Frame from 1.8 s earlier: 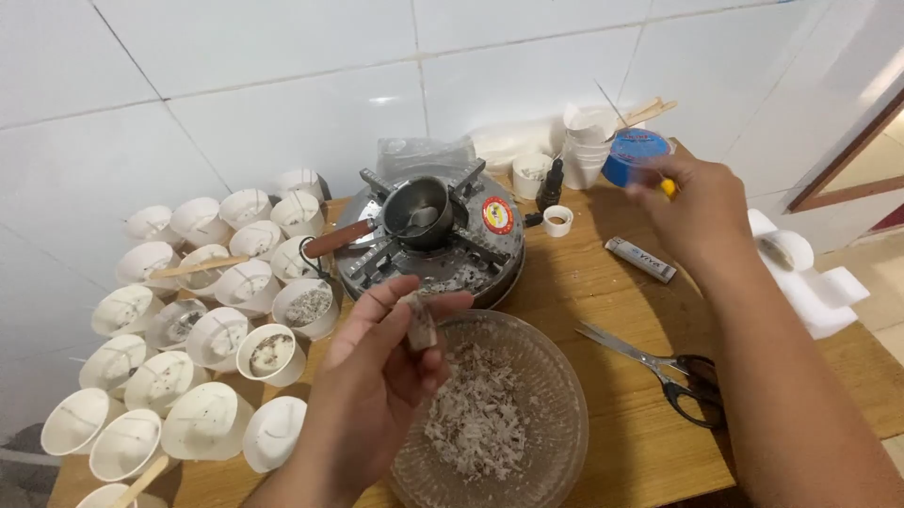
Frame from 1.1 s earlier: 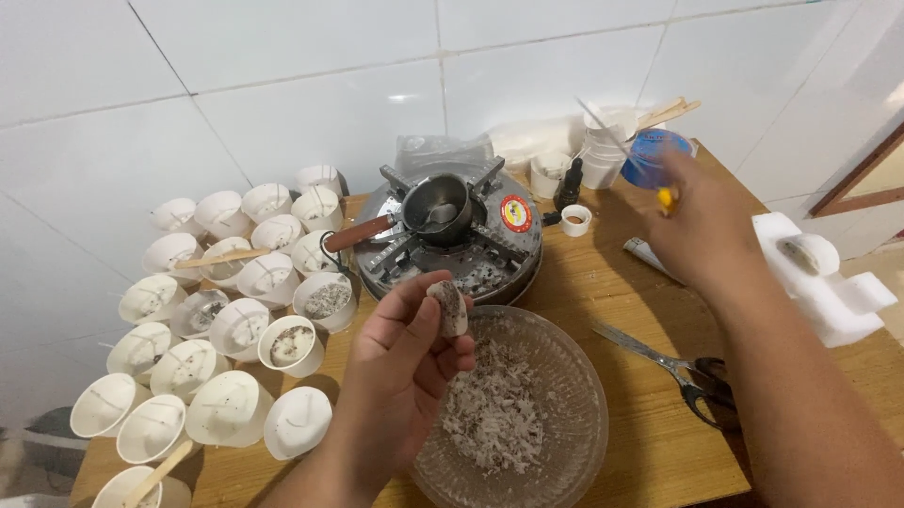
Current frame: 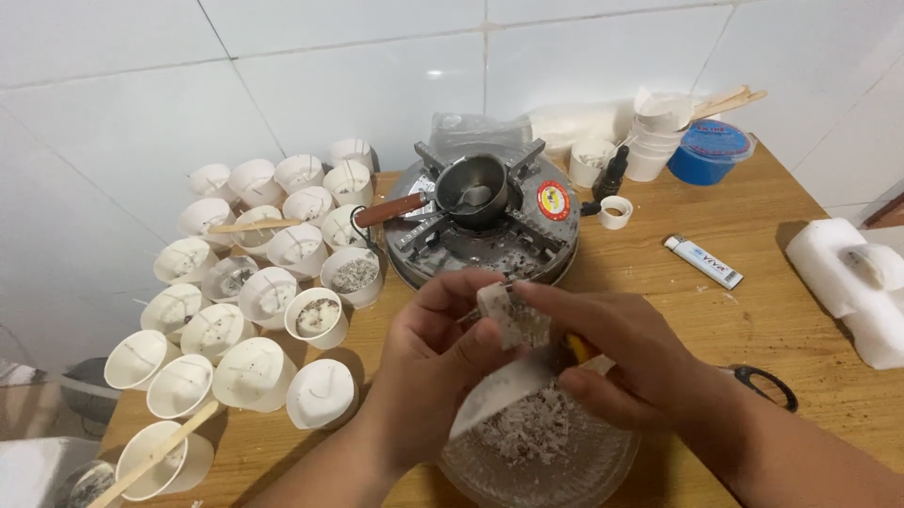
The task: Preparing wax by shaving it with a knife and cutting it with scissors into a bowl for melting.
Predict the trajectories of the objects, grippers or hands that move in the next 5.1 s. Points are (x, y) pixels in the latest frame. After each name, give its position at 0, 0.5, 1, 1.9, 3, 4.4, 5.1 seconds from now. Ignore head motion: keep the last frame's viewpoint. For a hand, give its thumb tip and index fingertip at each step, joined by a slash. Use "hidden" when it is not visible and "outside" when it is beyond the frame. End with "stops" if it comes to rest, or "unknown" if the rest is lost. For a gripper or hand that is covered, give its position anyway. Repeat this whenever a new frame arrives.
yellow-handled knife: (551, 360) (562, 361) (576, 290) (560, 341) (549, 334) (549, 350) (548, 331)
small white wax piece: (499, 313) (496, 308) (497, 279) (518, 315) (515, 348) (515, 323) (518, 349)
left hand: (489, 331)/(494, 285) (481, 313)/(495, 263) (499, 298)/(489, 236) (521, 360)/(520, 299) (523, 366)/(515, 351) (521, 367)/(521, 305) (527, 372)/(525, 360)
right hand: (565, 377)/(524, 288) (569, 381)/(545, 296) (596, 301)/(571, 230) (554, 353)/(528, 288) (553, 350)/(515, 294) (549, 372)/(513, 289) (555, 349)/(513, 294)

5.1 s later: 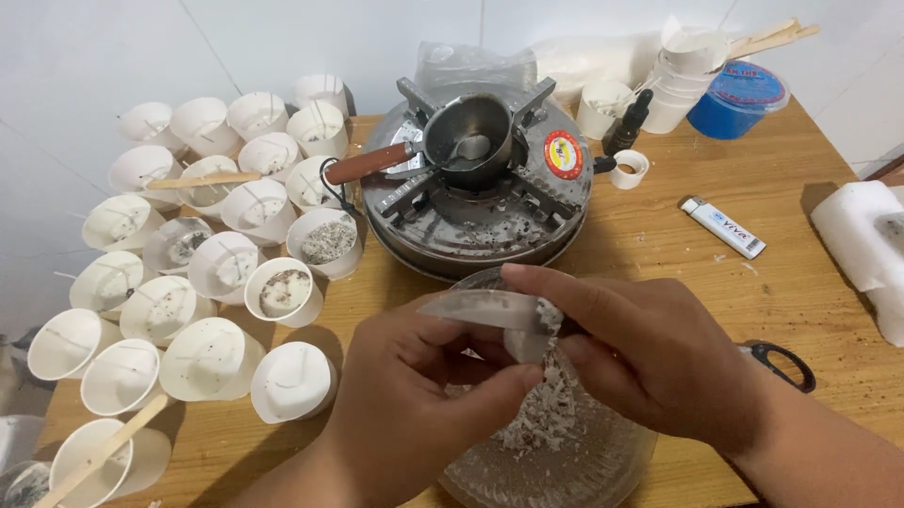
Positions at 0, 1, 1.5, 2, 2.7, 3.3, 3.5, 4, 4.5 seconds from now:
yellow-handled knife: (559, 319) (557, 336) (559, 345) (570, 313) (597, 332) (611, 355) (601, 343) (632, 336) (603, 363)
small white wax piece: (525, 343) (528, 309) (526, 312) (524, 338) (520, 303) (513, 296) (506, 294) (513, 285) (535, 315)
left hand: (536, 371)/(534, 357) (528, 369)/(518, 301) (530, 370)/(533, 292) (532, 367)/(525, 364) (474, 339)/(514, 278) (489, 321)/(506, 268) (496, 322)/(501, 258) (510, 331)/(498, 238) (502, 323)/(540, 290)
right hand: (567, 340)/(519, 274) (553, 356)/(517, 271) (557, 365)/(520, 264) (572, 333)/(528, 259) (561, 391)/(569, 317) (567, 398)/(594, 332) (562, 415)/(568, 319) (636, 346)/(610, 259) (557, 348)/(547, 288)

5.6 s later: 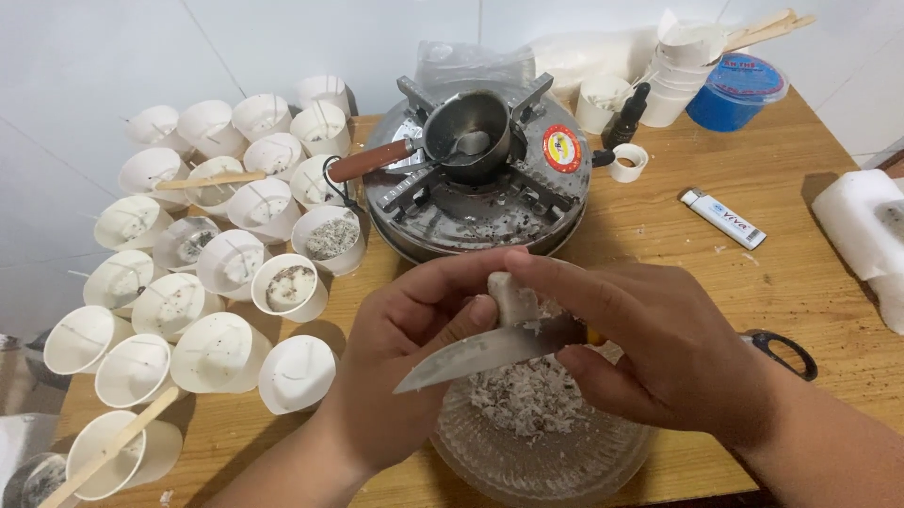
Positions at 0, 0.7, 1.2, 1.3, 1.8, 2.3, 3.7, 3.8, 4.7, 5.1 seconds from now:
left hand: (492, 306)/(521, 258) (508, 322)/(533, 277) (496, 310)/(529, 272) (489, 307)/(516, 263) (490, 306)/(522, 265) (491, 307)/(523, 266) (497, 316)/(526, 273) (495, 315)/(521, 275) (496, 310)/(521, 269) (487, 303)/(509, 261)

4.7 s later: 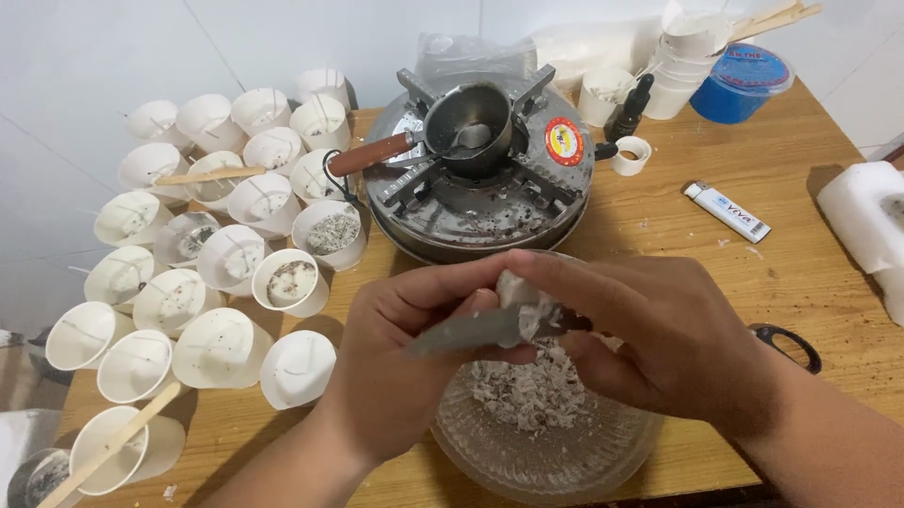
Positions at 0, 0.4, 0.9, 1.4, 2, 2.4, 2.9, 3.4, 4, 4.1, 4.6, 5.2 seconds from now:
yellow-handled knife: (562, 319) (560, 330) (569, 276) (563, 320) (587, 289) (583, 295) (576, 327) (575, 305) (599, 272) (596, 273) (657, 280) (659, 344)
small white wax piece: (520, 292) (513, 294) (528, 321) (497, 282) (514, 313) (525, 326) (512, 294) (520, 328) (497, 318) (488, 309) (465, 341) (504, 335)
left hand: (499, 305)/(524, 263) (489, 298)/(511, 255) (502, 319)/(523, 291) (470, 284)/(485, 241) (487, 306)/(510, 256) (499, 316)/(527, 265) (490, 297)/(519, 255) (502, 315)/(533, 284) (505, 311)/(510, 288) (497, 302)/(494, 265) (474, 324)/(480, 316) (515, 339)/(522, 324)
right hand: (567, 329)/(526, 264) (567, 349)/(518, 255) (588, 292)/(545, 233) (564, 341)/(527, 238) (587, 311)/(578, 188) (585, 312)/(556, 212) (578, 341)/(538, 251) (580, 319)/(532, 260) (589, 295)/(577, 202) (586, 292)/(581, 205) (699, 319)/(685, 258) (691, 342)/(685, 338)

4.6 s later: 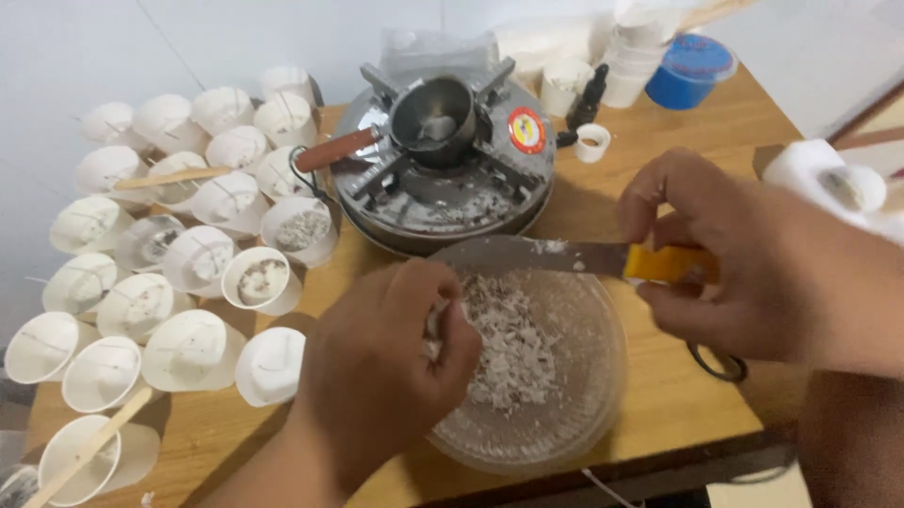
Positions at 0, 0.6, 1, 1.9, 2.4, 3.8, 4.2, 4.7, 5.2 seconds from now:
yellow-handled knife: (616, 260) (621, 322) (654, 318) (642, 308) (684, 294) (676, 230) stops
small white wax piece: (435, 327) (473, 319) (469, 309) (464, 311) (466, 308) (494, 305) (494, 309) (493, 314) (463, 283)
black-handled scissors: (713, 356) (713, 356) (713, 356) (713, 356) (713, 356) (683, 312) (683, 317) (707, 313) (623, 225)
left hand: (443, 310)/(449, 302) (483, 322)/(489, 307) (477, 322)/(483, 308) (476, 321)/(475, 309) (477, 325)/(471, 306) (498, 325)/(486, 283) (503, 324)/(498, 283) (504, 332)/(499, 293) (485, 308)/(460, 268)
right hand: (655, 294)/(639, 237) (649, 316)/(644, 313) (663, 313)/(684, 301) (665, 328)/(640, 309) (716, 308)/(687, 289) (719, 339)/(707, 303) (717, 361)/(719, 329) (739, 346)/(725, 308) (651, 255)/(617, 211)

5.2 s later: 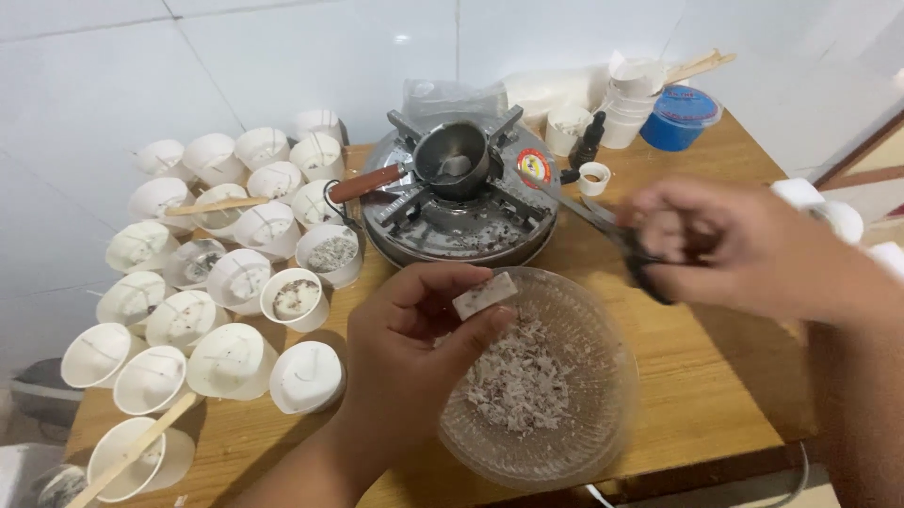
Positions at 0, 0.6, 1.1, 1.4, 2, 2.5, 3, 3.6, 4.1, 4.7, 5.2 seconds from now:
small white wax piece: (484, 295) (481, 294) (457, 263) (455, 256) (453, 254) (450, 255) (452, 255) (453, 260) stops
black-handled scissors: (619, 237) (567, 267) (514, 295) (514, 287) (515, 286) (515, 284) (517, 285) stops
left hand: (504, 316)/(482, 282) (485, 312)/(479, 261) (447, 281)/(441, 224) (447, 277)/(437, 224) (448, 271)/(441, 227) (448, 274)/(442, 229) (450, 276)/(444, 234) (452, 280)/(445, 232) (457, 283)/(447, 233) stops
right hand: (650, 276)/(619, 237) (583, 345)/(539, 278) (519, 358)/(506, 283) (514, 343)/(504, 268) (525, 328)/(507, 270) (526, 321)/(506, 270) (527, 323)/(508, 270) (536, 314)/(511, 269) (535, 321)/(510, 273) (528, 329)/(509, 272) (529, 333)/(509, 275)

